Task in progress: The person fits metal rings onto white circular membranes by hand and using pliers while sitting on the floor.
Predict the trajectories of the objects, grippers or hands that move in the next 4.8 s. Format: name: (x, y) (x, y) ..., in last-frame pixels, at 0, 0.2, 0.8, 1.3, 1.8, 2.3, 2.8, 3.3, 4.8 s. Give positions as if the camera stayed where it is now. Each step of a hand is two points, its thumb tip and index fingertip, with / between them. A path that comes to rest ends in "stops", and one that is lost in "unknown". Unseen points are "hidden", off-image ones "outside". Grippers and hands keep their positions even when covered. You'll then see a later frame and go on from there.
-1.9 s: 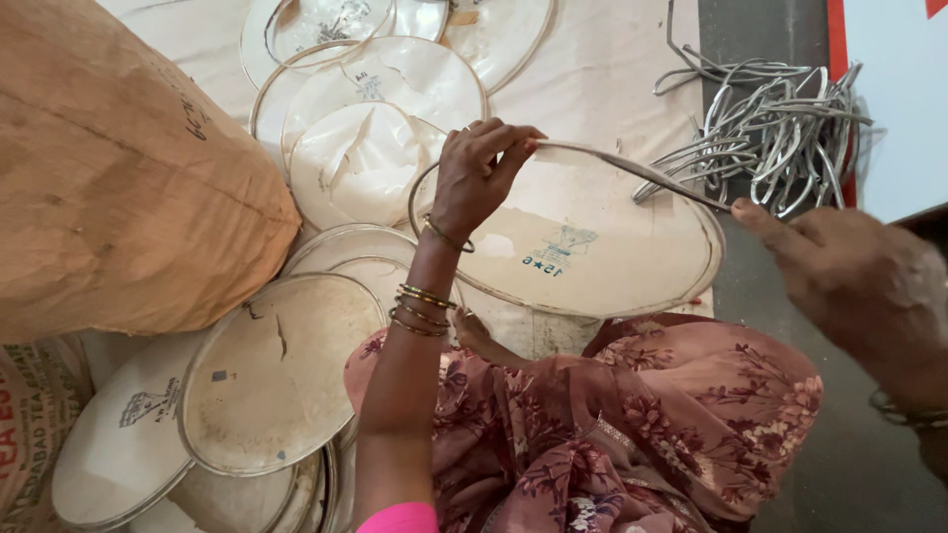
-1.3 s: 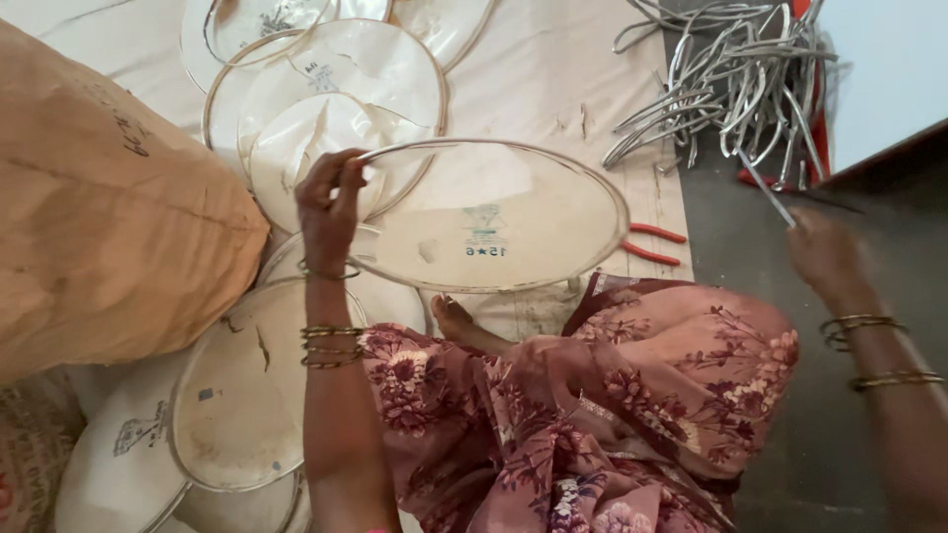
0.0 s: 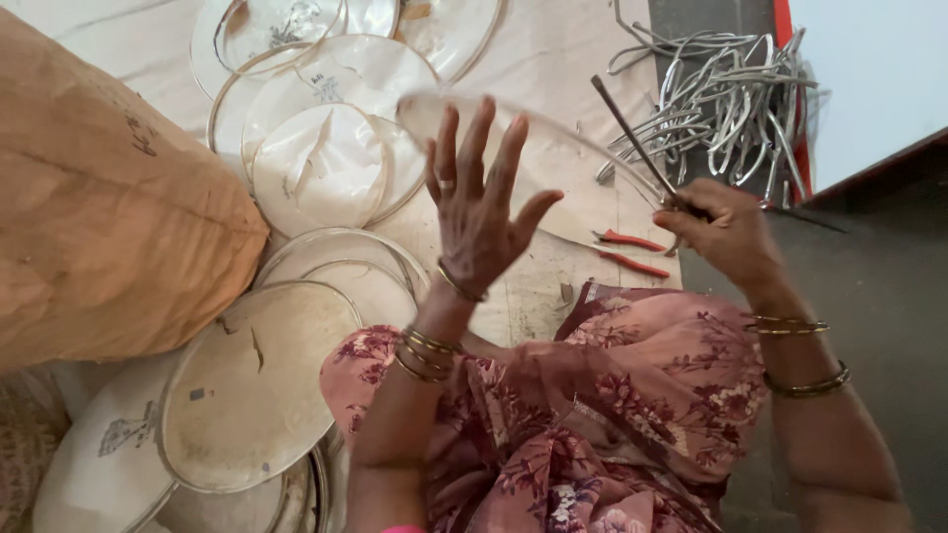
torn white drumhead with metal rim, marked 15★6: (541, 178) (538, 196) (586, 174) (594, 241) (710, 221) (753, 325) (640, 317) (607, 308) (592, 315)
yellow-handled screwdriver: (659, 178) (710, 186) (714, 184) (615, 129) (906, 62) outside outside (851, 323) (790, 281)
left hand: (555, 188)/(517, 130) (553, 163)/(554, 123) (590, 227)/(586, 196) (587, 261)/(592, 233) (514, 142)/(438, 55) (648, 92)/(685, 45) (646, 140)/(644, 131) (628, 135)/(618, 138) (591, 148)/(594, 146)
right hand: (660, 219)/(662, 216) (692, 193)/(684, 190) (706, 220)/(684, 216) (631, 204)/(620, 189) (908, 335)/(836, 293) outside (919, 317)/(912, 283) (873, 376)/(871, 318) (823, 321)/(812, 279)

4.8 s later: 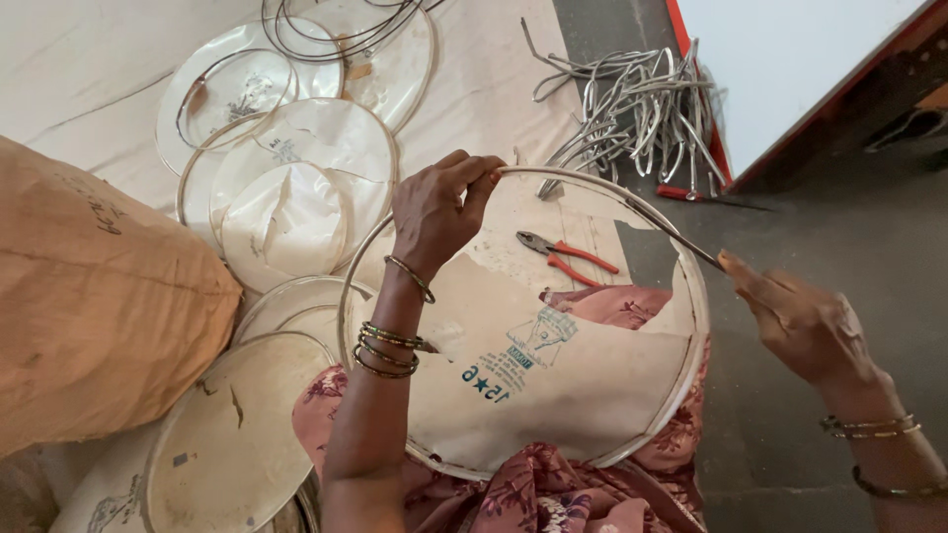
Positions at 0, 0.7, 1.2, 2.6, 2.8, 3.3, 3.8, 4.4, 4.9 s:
torn white drumhead with metal rim, marked 15★6: (524, 323) (545, 315) (538, 317) (471, 333) (486, 322) (507, 323) (506, 313) stops
yellow-handled screwdriver: (711, 261) (768, 270) (728, 297) (746, 275) stops
red-handled screwdriver: (714, 200) (714, 200) (714, 200) (714, 200) (714, 200) (746, 255) (712, 291) (680, 278) (669, 275)
left hand: (496, 170)/(500, 167) (503, 163)/(508, 159) (512, 165)/(514, 163) (389, 201)/(391, 194) (397, 199)/(399, 190) (417, 198)/(421, 188) (465, 164)/(464, 163) (477, 162)/(473, 163) (476, 162)/(475, 166)
right hand: (743, 293)/(725, 257) (811, 314)/(787, 273) (765, 343)/(750, 297) (698, 231)/(712, 217) (711, 222)/(710, 208) (722, 258)/(743, 243) (733, 329)/(723, 296) (701, 310)/(694, 283) (687, 307)/(684, 284)

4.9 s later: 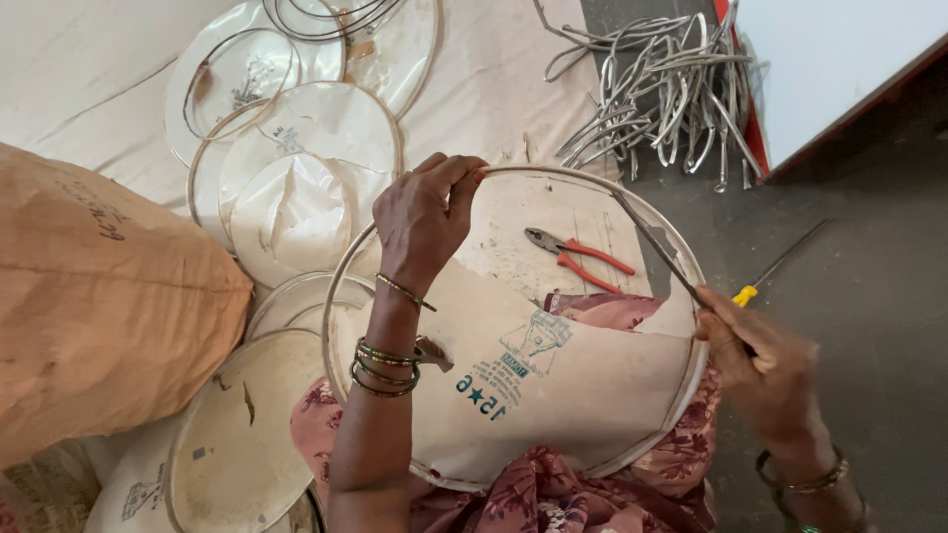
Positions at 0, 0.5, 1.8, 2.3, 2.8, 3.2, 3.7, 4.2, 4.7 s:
torn white drumhead with metal rim, marked 15★6: (515, 329) (523, 331) (544, 335) (543, 335) (546, 336) (538, 332) (531, 338) (555, 360) (546, 358)
red-handled screwdriver: (692, 289) (703, 264) (728, 291) (724, 297) (753, 290) (766, 266) (754, 263) (710, 242) (768, 324)
left hand: (479, 169)/(479, 171) (482, 176)/(484, 177) (503, 176)/(503, 177) (502, 175)/(503, 176) (509, 177)/(506, 173) (517, 181)/(517, 176) (532, 189)/(531, 187) (564, 200)/(561, 193) (559, 195)/(556, 197)
right hand: (711, 320)/(709, 294) (725, 299)/(731, 270) (742, 329)/(754, 294) (737, 329)/(746, 293) (758, 315)/(764, 282) (788, 294)/(787, 272) (772, 282)/(789, 283) (718, 262)/(723, 259) (792, 378)/(791, 333)

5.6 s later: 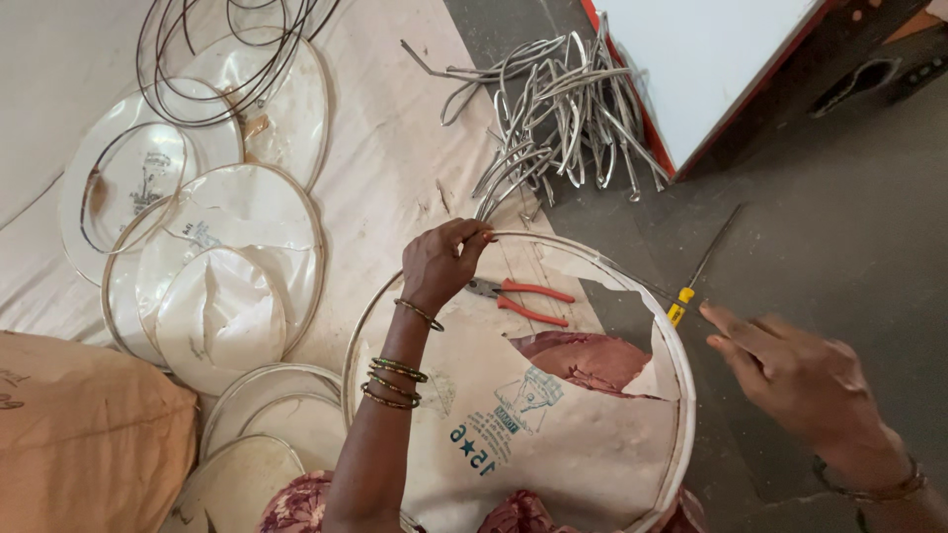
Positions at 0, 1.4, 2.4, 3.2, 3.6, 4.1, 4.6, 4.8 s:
red-handled screwdriver: (696, 314) (689, 290) (673, 277) (708, 296) (686, 307) (682, 305) (673, 282) (666, 288)
left hand: (488, 233)/(489, 234) (486, 231)/(485, 232) (476, 236)/(476, 238) (475, 231)/(474, 231) (476, 232)/(475, 231) (475, 235)/(475, 234) (472, 247)/(470, 245) (476, 238)/(474, 237)
right hand: (719, 348)/(710, 301) (719, 327)/(707, 294) (700, 297)/(685, 274) (733, 328)/(726, 302) (707, 340)/(698, 301) (698, 335)/(694, 298) (699, 300)/(685, 280) (688, 304)/(675, 289)

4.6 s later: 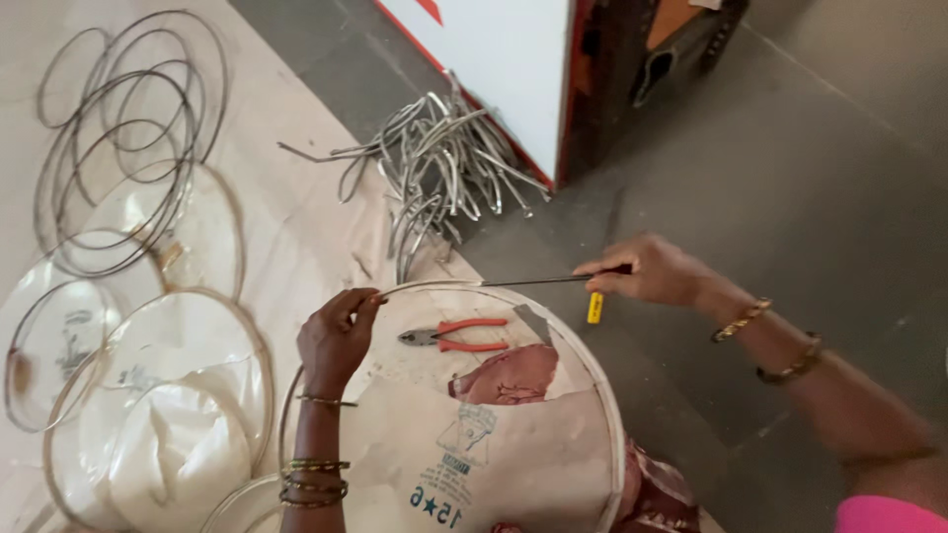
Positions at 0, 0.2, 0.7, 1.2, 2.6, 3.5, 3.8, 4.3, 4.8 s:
torn white drumhead with metal rim, marked 15★6: (452, 429) (446, 420) (452, 416) (468, 433) (351, 388) (318, 414) (331, 400) (333, 395) (284, 397)
red-handled screwdriver: (567, 278) (568, 284) (566, 277) (545, 294) (441, 338) (365, 425) (368, 427) (374, 371) (402, 367)
left hand: (375, 297)/(374, 295) (377, 287)/(376, 286) (377, 282)/(377, 282) (348, 300)/(353, 300) (51, 258)/(87, 275) (226, 249)/(234, 221) (294, 251)/(298, 214) (325, 430)/(272, 345) (239, 382)/(210, 343)
right hand: (592, 289)/(577, 273) (589, 293)/(576, 282) (587, 287)/(575, 275) (567, 297)/(555, 295) (500, 363)/(416, 347) (362, 472)/(349, 469) (368, 438)/(368, 469) (373, 379)/(379, 413) (409, 413)/(386, 377)

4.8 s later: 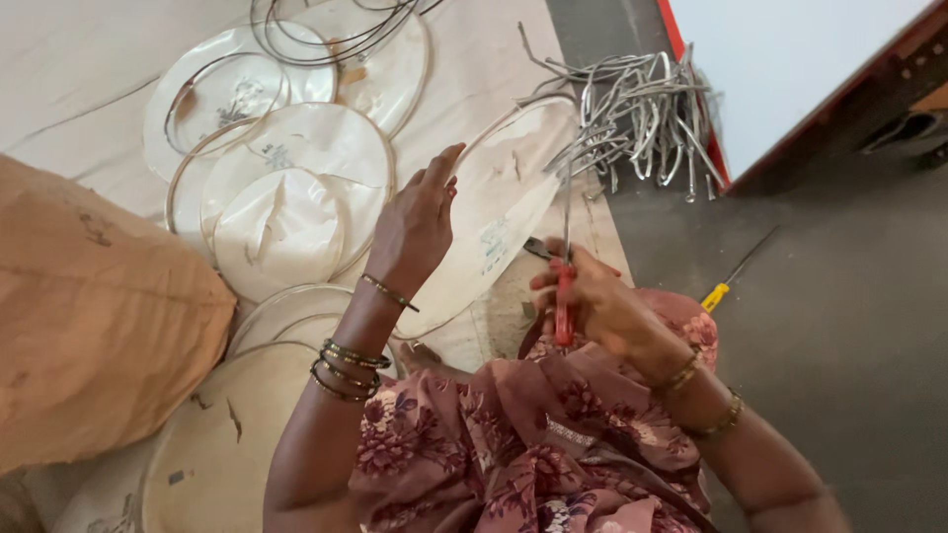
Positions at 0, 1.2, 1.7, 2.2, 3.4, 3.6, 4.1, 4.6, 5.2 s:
torn white drumhead with metal rim, marked 15★6: (477, 219) (399, 230) (406, 218) (409, 224) (414, 220) (413, 222) (371, 220) (355, 217) (345, 215)
red-handled screwdriver: (566, 255) (642, 187) (584, 200) (512, 216) (467, 229) (467, 230) (432, 217) (409, 239) (397, 207)
left hand: (452, 188)/(456, 143) (443, 227)/(460, 211) (441, 234)/(464, 207) (448, 235)/(471, 211) (424, 168)/(403, 116) (430, 171)/(419, 123) (380, 187)/(362, 142) (341, 169)/(318, 137) (342, 186)/(327, 144)
right hand: (556, 291)/(541, 259) (681, 212)/(673, 181) (631, 150)/(630, 129) (527, 152)/(528, 145) (454, 169)/(469, 157) (447, 176)/(455, 164) (412, 162)/(419, 152) (406, 200)/(414, 193) (364, 143)/(367, 135)

